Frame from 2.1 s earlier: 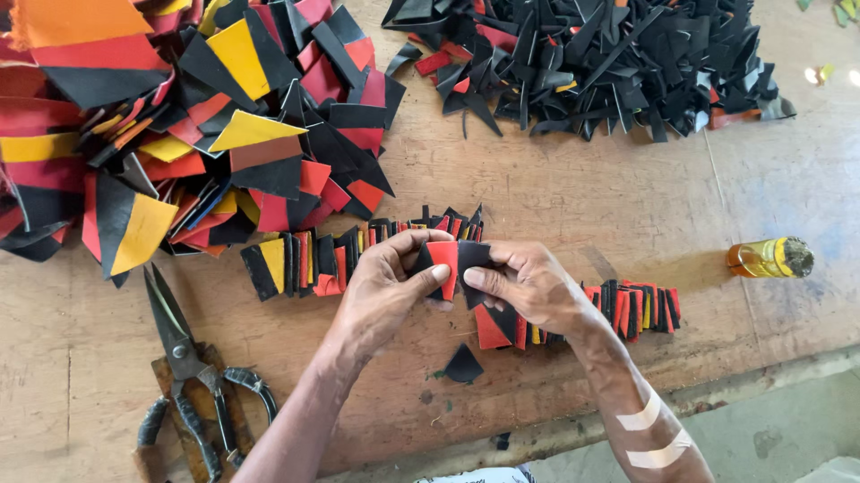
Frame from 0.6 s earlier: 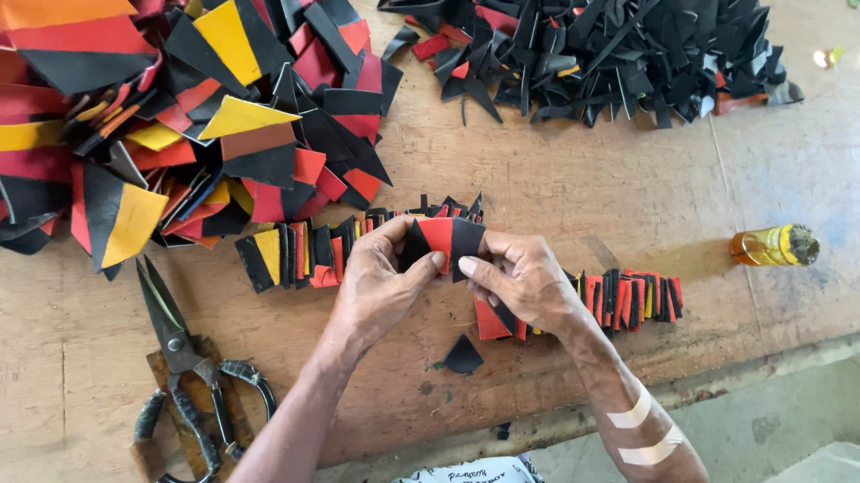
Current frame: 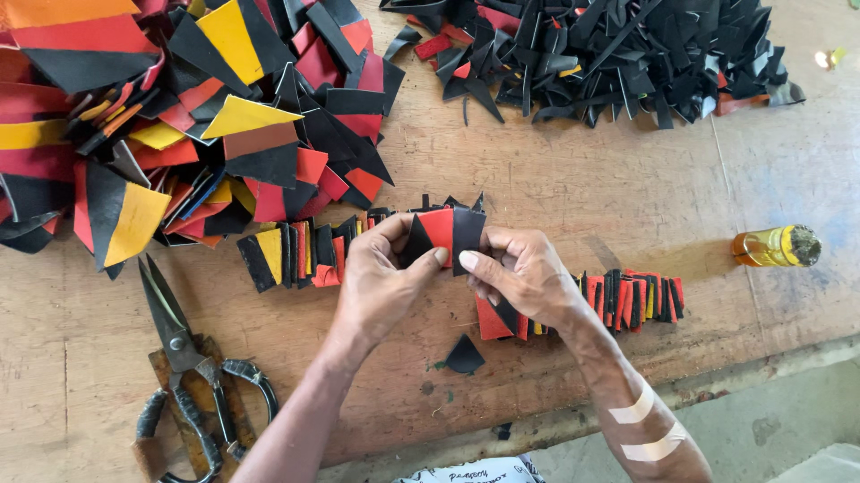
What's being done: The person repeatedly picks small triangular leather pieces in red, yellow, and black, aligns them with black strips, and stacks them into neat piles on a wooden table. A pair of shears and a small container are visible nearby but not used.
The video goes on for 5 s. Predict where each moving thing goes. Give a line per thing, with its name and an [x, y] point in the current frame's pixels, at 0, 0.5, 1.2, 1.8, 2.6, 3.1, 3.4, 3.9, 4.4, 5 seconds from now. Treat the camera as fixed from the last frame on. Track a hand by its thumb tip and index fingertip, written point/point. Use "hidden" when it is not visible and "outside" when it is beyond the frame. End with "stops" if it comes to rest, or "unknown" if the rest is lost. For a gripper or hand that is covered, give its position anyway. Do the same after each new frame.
red and black leather patch: [442, 239] [441, 244] [449, 243] [415, 292] [409, 326] [415, 329] [411, 324] [414, 332] [407, 332] [391, 336]
small black rounded scraper piece: [464, 356] [464, 356] [464, 356] [463, 352] [454, 362] [448, 368] [443, 351] [433, 321] [422, 290] [436, 326]
left hand: [446, 250]/[444, 229] [448, 269]/[440, 219] [462, 262]/[457, 240] [422, 309]/[407, 263] [402, 370]/[397, 336] [401, 366]/[390, 338] [401, 370]/[389, 339] [400, 376]/[393, 345] [388, 377]/[383, 341] [372, 381]/[375, 366]
right hand: [465, 259]/[459, 263] [457, 270]/[455, 269] [473, 261]/[472, 261] [471, 357]/[465, 319] [419, 332]/[431, 335] [438, 375]/[451, 375] [415, 333]/[430, 337] [408, 325]/[404, 316] [405, 289]/[423, 298] [382, 334]/[398, 340]

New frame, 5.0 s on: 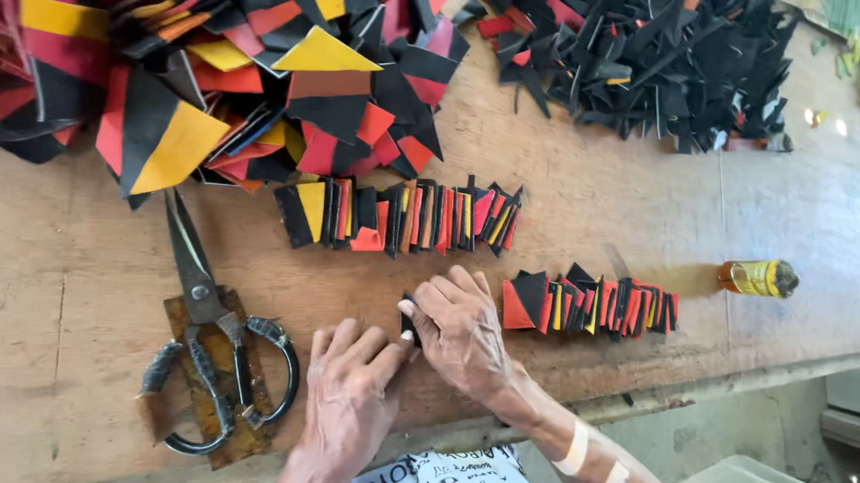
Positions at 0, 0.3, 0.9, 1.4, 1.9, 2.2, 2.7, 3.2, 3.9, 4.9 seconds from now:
red and black leather patch: [414, 319] [415, 318] [449, 321] [398, 204] [323, 30] stops
small black rounded scraper piece: [466, 316] [468, 334] [473, 368] [474, 352] stops
red and black leather patch: hidden hidden hidden hidden hidden hidden [527, 207] [569, 205] [574, 270] [489, 245]
left hand: [406, 361]/[411, 346] [414, 361]/[413, 350] [447, 328]/[453, 308] [499, 176]/[526, 122] [539, 246]/[542, 192] [543, 245]/[542, 186] [518, 242]/[529, 185] [521, 240]/[537, 201] [559, 244]/[556, 250] [494, 237]/[488, 225]
right hand: [421, 314]/[438, 323] [413, 303]/[434, 308] [488, 360]/[499, 322] [557, 307]/[565, 291] [566, 223]/[565, 215] [544, 241]/[559, 195] [537, 217]/[536, 188] [590, 209]/[596, 186] [597, 289]/[601, 259] [533, 267]/[534, 233]

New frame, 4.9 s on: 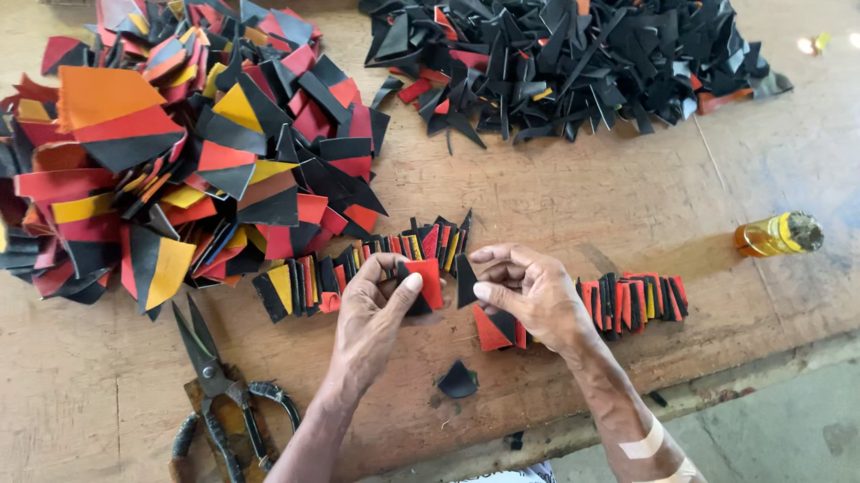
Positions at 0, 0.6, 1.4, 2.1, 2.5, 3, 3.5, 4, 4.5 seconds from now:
left hand: [418, 278]/[417, 267] [414, 274]/[433, 266] [428, 285]/[437, 274] [428, 282]/[434, 273] [426, 283]/[433, 273] [422, 279]/[432, 272] [383, 256]/[394, 290] [421, 278]/[430, 270] [408, 271]/[429, 272]
right hand: [480, 292]/[476, 259] [469, 295]/[466, 263] [467, 287]/[462, 264] [454, 272]/[450, 255] [454, 274]/[450, 256] [451, 274]/[448, 255] [463, 258]/[449, 257] [449, 276]/[447, 258] [450, 267]/[447, 260]

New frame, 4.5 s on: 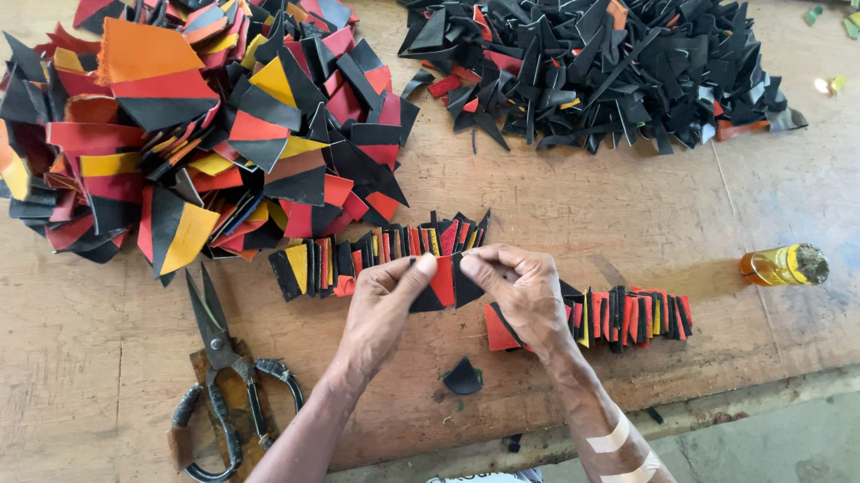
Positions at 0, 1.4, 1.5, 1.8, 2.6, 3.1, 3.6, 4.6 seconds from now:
left hand: [428, 262]/[447, 267] [435, 267]/[451, 262] [441, 273]/[452, 264] [456, 294]/[456, 270] [452, 300]/[443, 252] [452, 299]/[440, 248] [450, 297]/[439, 248] [452, 293]/[447, 259]
right hand: [468, 263]/[464, 257] [477, 283]/[471, 264] [477, 284]/[472, 265] [472, 289]/[472, 264] [468, 299]/[467, 260] [470, 296]/[467, 270] [465, 295]/[466, 267] [466, 286]/[466, 270]

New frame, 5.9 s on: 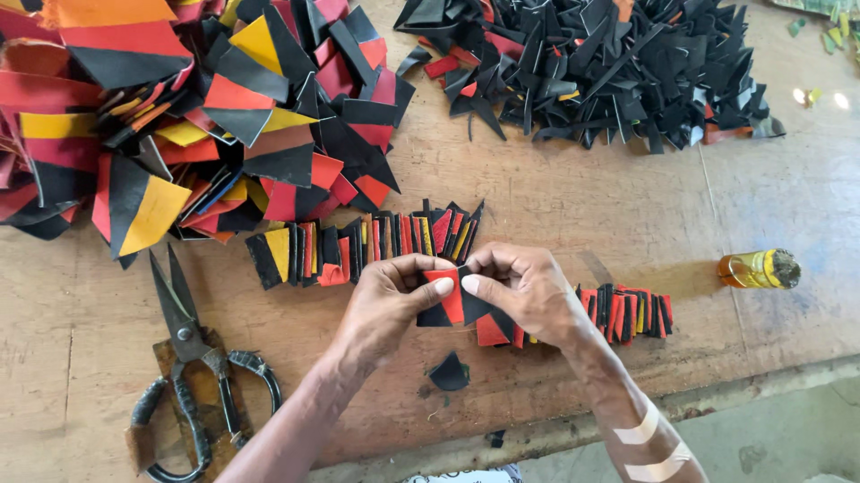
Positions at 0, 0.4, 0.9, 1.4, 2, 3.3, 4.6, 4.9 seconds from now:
small black rounded scraper piece: [449, 373] [449, 373] [449, 373] [449, 373] [449, 373] [449, 373] [416, 332] [416, 333]
red and black leather patch: [439, 298] [440, 293] [439, 288] [436, 288] [436, 286] [437, 288] [394, 342] [388, 342]
black leather triangle: [473, 298] [472, 294] [472, 292] [468, 291] [467, 289] [468, 278] hidden hidden
left hand: [451, 282]/[454, 268] [448, 279]/[451, 267] [450, 276]/[452, 254] [450, 275]/[450, 256] [450, 271]/[450, 256] [460, 267]/[457, 267] [395, 384]/[391, 360] [386, 380]/[383, 365]
right hand: [469, 281]/[466, 273] [470, 276]/[467, 263] [471, 276]/[470, 264] [470, 274]/[464, 267] [469, 271]/[464, 264] [464, 294]/[469, 300] [397, 336]/[410, 329] [393, 333]/[404, 328]

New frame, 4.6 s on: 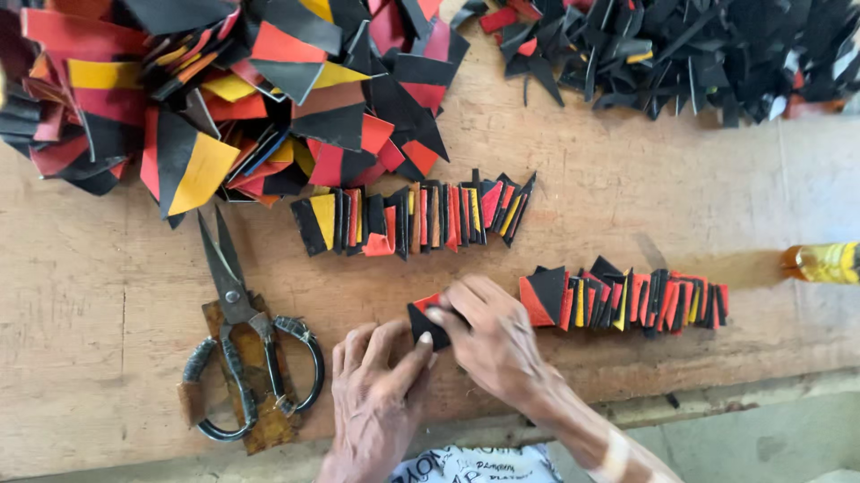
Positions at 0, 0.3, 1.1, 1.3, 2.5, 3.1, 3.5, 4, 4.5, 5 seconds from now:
small black rounded scraper piece: [450, 311] [448, 312] [488, 329] [450, 291] [463, 345] stops
red and black leather patch: [429, 321] [422, 320] [429, 313] [421, 315] [412, 302] [374, 149] stops
black leather triangle: hidden hidden [453, 302] [451, 300] [437, 291] [393, 114] stops
pointed red and black leather piece: hidden hidden hidden hidden hidden [531, 212] [531, 212] [541, 201] [548, 206] [608, 206]
left hand: [431, 362]/[427, 338] [422, 358]/[419, 343] [419, 359]/[420, 324] [422, 368]/[426, 323] [412, 307]/[397, 289] [519, 265]/[531, 201] [531, 244]/[529, 191] [519, 241]/[534, 190] [515, 246]/[537, 194] [536, 261]/[556, 214]
right hand: [435, 314]/[448, 308] [430, 311]/[441, 307] [450, 310]/[465, 306] [433, 294]/[448, 290] [524, 295]/[528, 265] [555, 261]/[559, 242] [539, 239]/[539, 224] [535, 234]/[536, 217] [547, 238]/[546, 219] [619, 226]/[628, 207]

